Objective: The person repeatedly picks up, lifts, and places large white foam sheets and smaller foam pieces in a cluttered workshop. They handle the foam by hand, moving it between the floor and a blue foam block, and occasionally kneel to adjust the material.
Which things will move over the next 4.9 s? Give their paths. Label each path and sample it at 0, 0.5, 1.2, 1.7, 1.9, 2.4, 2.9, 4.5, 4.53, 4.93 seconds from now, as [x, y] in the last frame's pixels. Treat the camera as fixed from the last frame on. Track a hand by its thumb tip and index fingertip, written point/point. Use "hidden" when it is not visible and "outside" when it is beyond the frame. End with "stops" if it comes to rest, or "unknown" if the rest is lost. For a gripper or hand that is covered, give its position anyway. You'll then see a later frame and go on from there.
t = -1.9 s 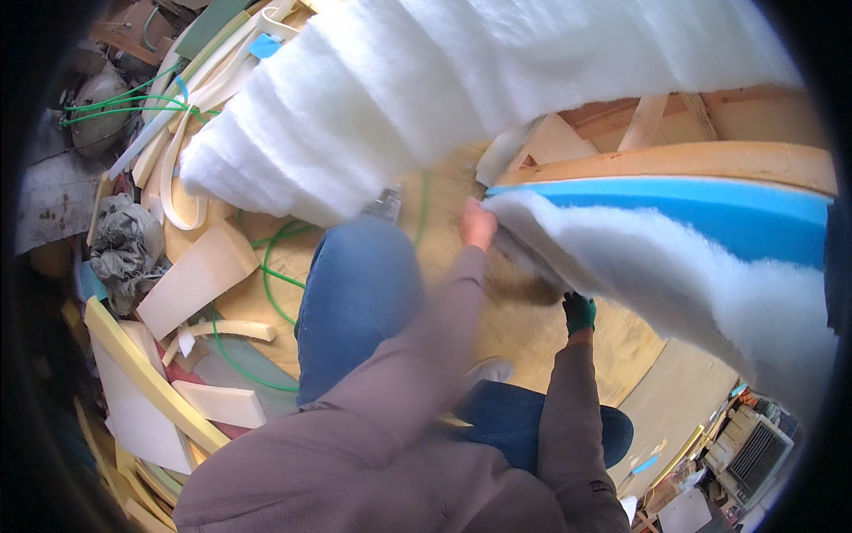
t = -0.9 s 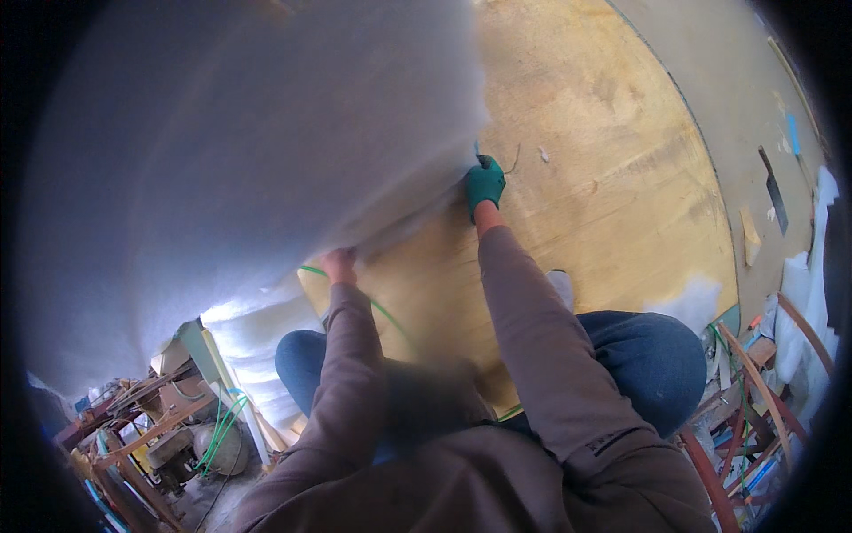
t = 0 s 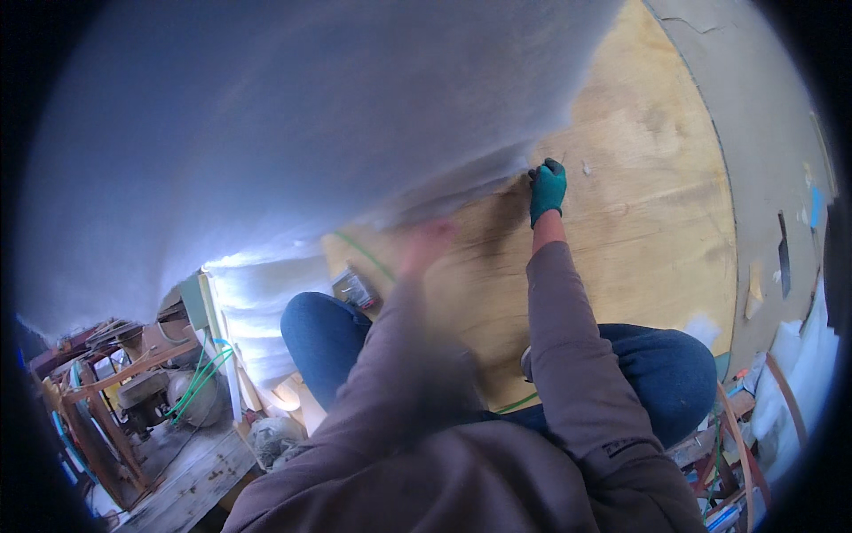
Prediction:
large white batting sheet: [319, 127] [313, 109] [324, 120] [419, 51] [443, 21] [400, 2] outside [87, 97] [81, 91] [104, 47]
left hand: [442, 231]/[439, 224] [458, 202]/[455, 191] [455, 226]/[457, 214] [333, 221]/[347, 195] [325, 198]/[339, 181] [313, 197]/[294, 172] [296, 200]/[237, 169] unknown
right hand: [537, 164]/[541, 154] [555, 135]/[556, 107] [564, 83]/[555, 84] [572, 83]/[557, 78] [577, 74]/[562, 70] [559, 77]/[555, 76] [595, 74]/[588, 61] unknown

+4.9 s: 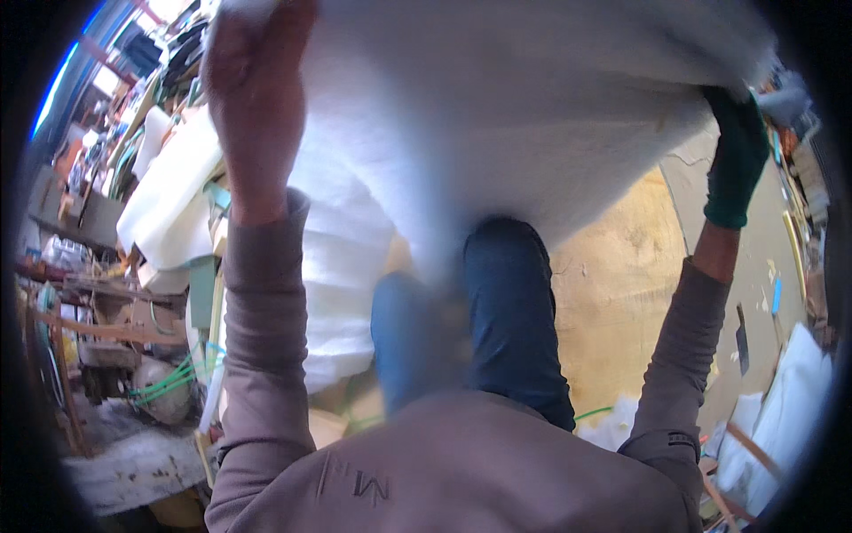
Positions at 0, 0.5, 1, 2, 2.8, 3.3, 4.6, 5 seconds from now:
large white batting sheet: [506, 107] [521, 96] [570, 48] [568, 63] [665, 116] [730, 156] hidden hidden
left hand: [280, 16]/[286, 13] [300, 2]/outside [394, 1]/[393, 6] [425, 201]/[428, 190] [459, 194]/[432, 130] [442, 203]/[431, 150] unknown
right hand: [715, 103]/[708, 79] [706, 96]/[719, 89] [704, 87]/[714, 76] [721, 98]/[716, 76] [702, 88]/[696, 76] [713, 165]/[707, 156] unknown

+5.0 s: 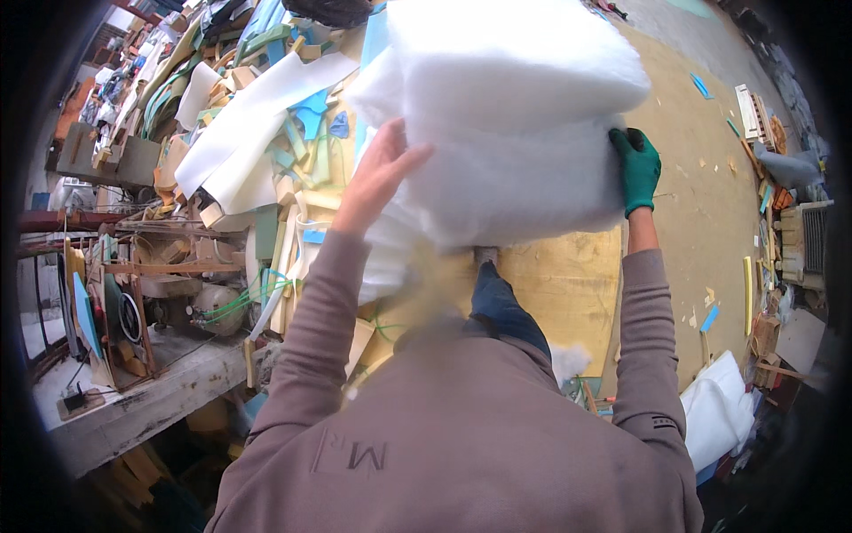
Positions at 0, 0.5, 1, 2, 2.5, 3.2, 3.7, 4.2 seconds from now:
large white batting sheet: [506, 127] [511, 120] [517, 126] [510, 129] [504, 115] [508, 100] [482, 60] [473, 95]
left hand: [419, 147]/[412, 126] [449, 224]/[434, 218] [443, 219]/[423, 182] [406, 180]/[411, 166] [411, 162]/[419, 158] [359, 146]/[371, 135] [305, 15]/[320, 4] [326, 32]/[325, 43]
right hand: [614, 132]/[619, 132] [616, 123]/[623, 124] [635, 133]/[628, 127] [638, 136]/[633, 127] [599, 127]/[606, 129] [647, 141]/[626, 128] [604, 30]/[591, 31] [604, 29]/[604, 23]

